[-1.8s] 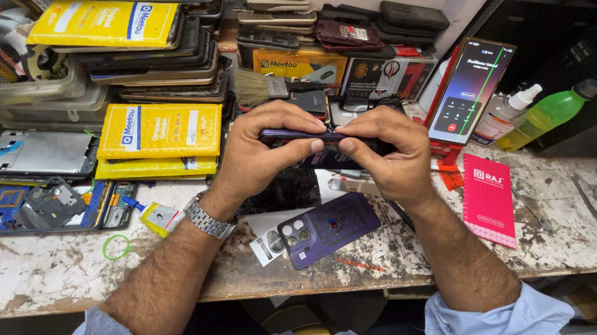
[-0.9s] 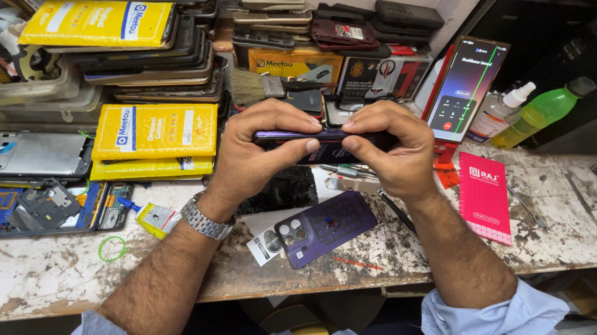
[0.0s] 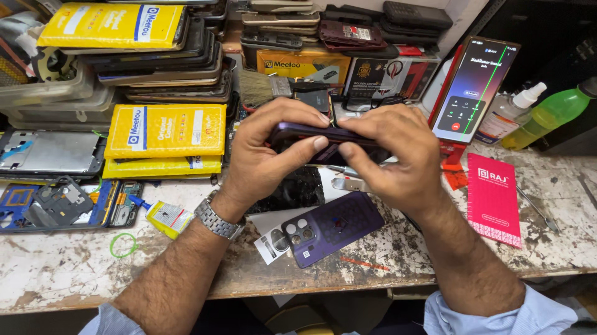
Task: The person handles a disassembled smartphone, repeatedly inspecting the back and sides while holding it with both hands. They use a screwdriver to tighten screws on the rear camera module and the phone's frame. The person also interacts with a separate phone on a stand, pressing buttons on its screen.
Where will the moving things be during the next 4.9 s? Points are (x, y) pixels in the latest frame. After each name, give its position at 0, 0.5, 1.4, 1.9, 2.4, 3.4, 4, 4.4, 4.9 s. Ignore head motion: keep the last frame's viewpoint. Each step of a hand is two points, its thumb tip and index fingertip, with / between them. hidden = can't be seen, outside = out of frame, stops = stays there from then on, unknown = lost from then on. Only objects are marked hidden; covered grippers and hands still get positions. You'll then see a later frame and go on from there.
left hand: (321, 143)/(319, 126) (328, 151)/(328, 137) (321, 142)/(317, 127) (316, 141)/(313, 125) (318, 143)/(314, 127) (302, 138)/(300, 124) (311, 141)/(310, 126) (321, 152)/(322, 133) (321, 154)/(323, 135)
right hand: (341, 148)/(348, 128) (335, 149)/(341, 137) (352, 151)/(358, 128) (355, 143)/(363, 132) (351, 148)/(358, 130) (345, 144)/(353, 130) (347, 146)/(356, 127) (345, 151)/(353, 134) (346, 152)/(352, 136)

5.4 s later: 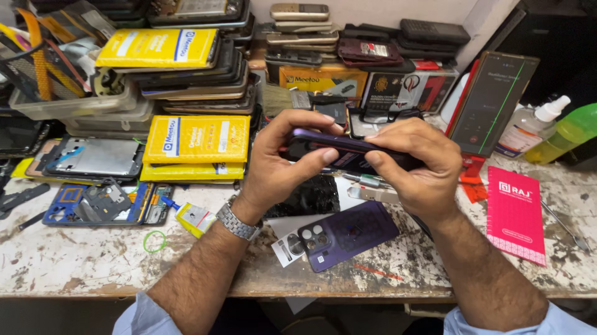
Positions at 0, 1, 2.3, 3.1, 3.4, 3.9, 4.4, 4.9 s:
left hand: (333, 153)/(329, 121) (331, 153)/(327, 136) (336, 156)/(332, 141) (334, 156)/(329, 142) (335, 159)/(330, 142) (340, 165)/(344, 141) (341, 168)/(343, 151) (343, 170)/(345, 155)
right hand: (368, 154)/(374, 141) (366, 159)/(371, 147) (363, 164)/(371, 144) (365, 167)/(369, 146) (366, 167)/(369, 148) (363, 167)/(368, 149) (360, 174)/(364, 148) (364, 171)/(366, 158)

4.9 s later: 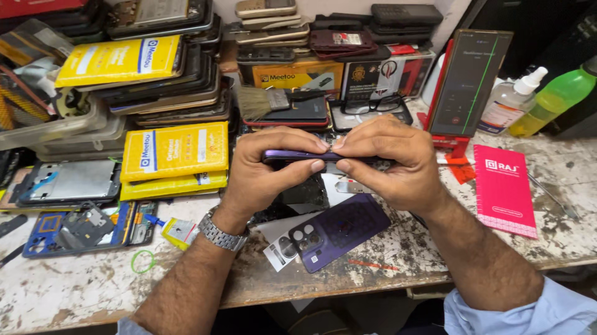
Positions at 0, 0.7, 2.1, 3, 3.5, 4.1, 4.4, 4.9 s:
purple smartphone without back cover: (328, 159) (324, 152) (319, 112) (347, 184) (343, 179) (342, 174) (340, 168) (335, 182)
left hand: (319, 166)/(319, 151) (306, 155)/(304, 141) (298, 138)/(321, 133) (334, 160)/(338, 178) (336, 157)/(330, 180) (335, 159)/(339, 169) (332, 158)/(337, 153) (330, 152)/(332, 166)
right hand: (340, 166)/(340, 152) (344, 157)/(348, 138) (332, 153)/(326, 145) (354, 122)/(341, 123) (359, 118)/(355, 129) (365, 112)/(362, 123) (362, 116)/(359, 125) (351, 120)/(350, 133)

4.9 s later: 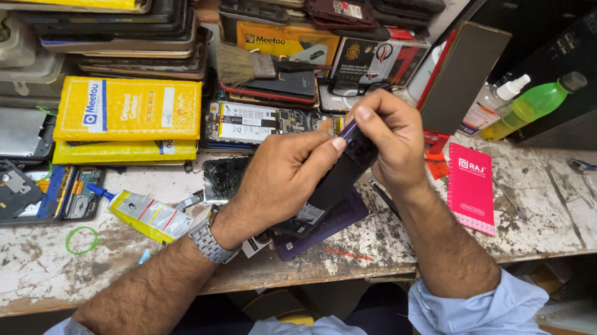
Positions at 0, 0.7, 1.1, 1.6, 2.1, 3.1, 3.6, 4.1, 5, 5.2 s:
purple smartphone without back cover: (336, 178) (342, 165) (342, 166) (331, 146) (340, 142) (304, 123) (311, 135) stops
left hand: (339, 143)/(334, 158) (335, 141)/(335, 134) (328, 134)/(328, 151) (306, 115)/(314, 138) (317, 126)/(327, 127) (289, 115)/(289, 101) (298, 121)/(300, 109) (299, 124)/(301, 111) stops
right hand: (363, 109)/(359, 123) (378, 96)/(372, 106) (373, 96)/(359, 102) (369, 101)/(367, 74) (372, 95)/(373, 65) outside (442, 194)/(454, 182) (421, 201)/(428, 188) (418, 201)/(425, 208) (419, 202)/(425, 206)

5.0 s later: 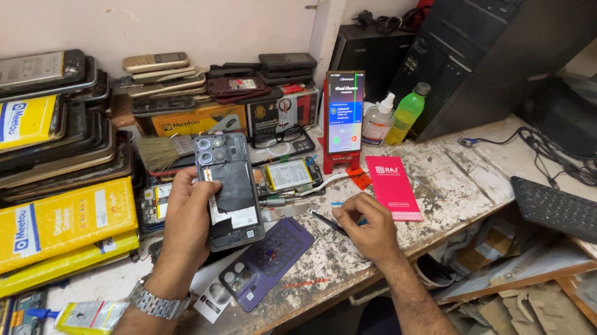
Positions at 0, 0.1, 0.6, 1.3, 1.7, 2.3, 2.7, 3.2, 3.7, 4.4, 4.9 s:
purple smartphone without back cover: (229, 191) (227, 190) (211, 181) (201, 180) (210, 187) (219, 190) (219, 189) (221, 192) (226, 194) (254, 209) (253, 212)
silver precision screwdriver: (276, 201) (276, 201) (276, 201) (276, 201) (276, 201) (280, 197) (284, 194) (318, 208) (327, 199) (322, 191) (321, 194)
left hand: (215, 183)/(213, 173) (212, 184)/(211, 173) (194, 179)/(194, 166) (185, 166)/(181, 163) (203, 173)/(194, 167) (212, 176)/(195, 155) (211, 176)/(195, 157) (215, 175)/(194, 154) (233, 182)/(233, 172) (264, 199)/(269, 196) (259, 194)/(269, 195)
right hand: (335, 211)/(344, 214) (336, 211)/(343, 213) (334, 207)/(338, 203) (306, 214)/(306, 206) (268, 212)/(267, 200) (277, 210)/(262, 202) (291, 196)/(286, 188) (300, 218)/(310, 198) (308, 206)/(323, 186) (301, 201)/(320, 182) (296, 203)/(314, 185)

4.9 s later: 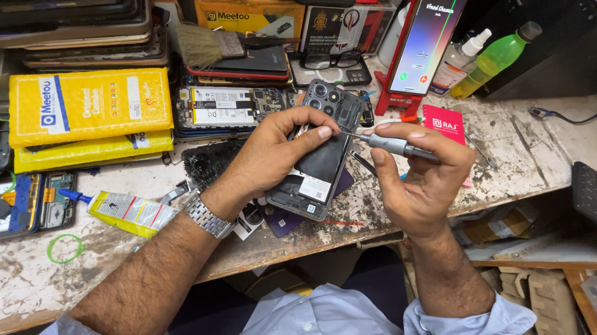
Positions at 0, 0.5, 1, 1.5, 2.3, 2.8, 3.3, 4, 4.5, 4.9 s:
purple smartphone without back cover: (316, 150) (317, 152) (317, 153) (318, 154) (319, 160) (315, 162) (311, 162) (312, 159) (308, 154) (304, 153)
silver precision screwdriver: (392, 145) (384, 146) (384, 146) (380, 147) (372, 135) (350, 134) (342, 136) (341, 135) (345, 128) (337, 131)
left hand: (329, 130)/(338, 133) (330, 131)/(338, 135) (327, 129)/(337, 136) (329, 130)/(338, 137) (324, 153)/(309, 73) (324, 156)/(306, 77) (320, 159)/(302, 80) (316, 156)/(294, 73) (314, 148)/(289, 66) (307, 146)/(279, 66)
right hand: (376, 152)/(419, 136) (372, 154)/(413, 138) (370, 154)/(410, 138) (369, 154)/(405, 137) (363, 142)/(391, 123) (348, 140)/(371, 123) (342, 142)/(358, 125) (351, 143)/(367, 128) (351, 136)/(371, 129) (343, 135)/(360, 129)

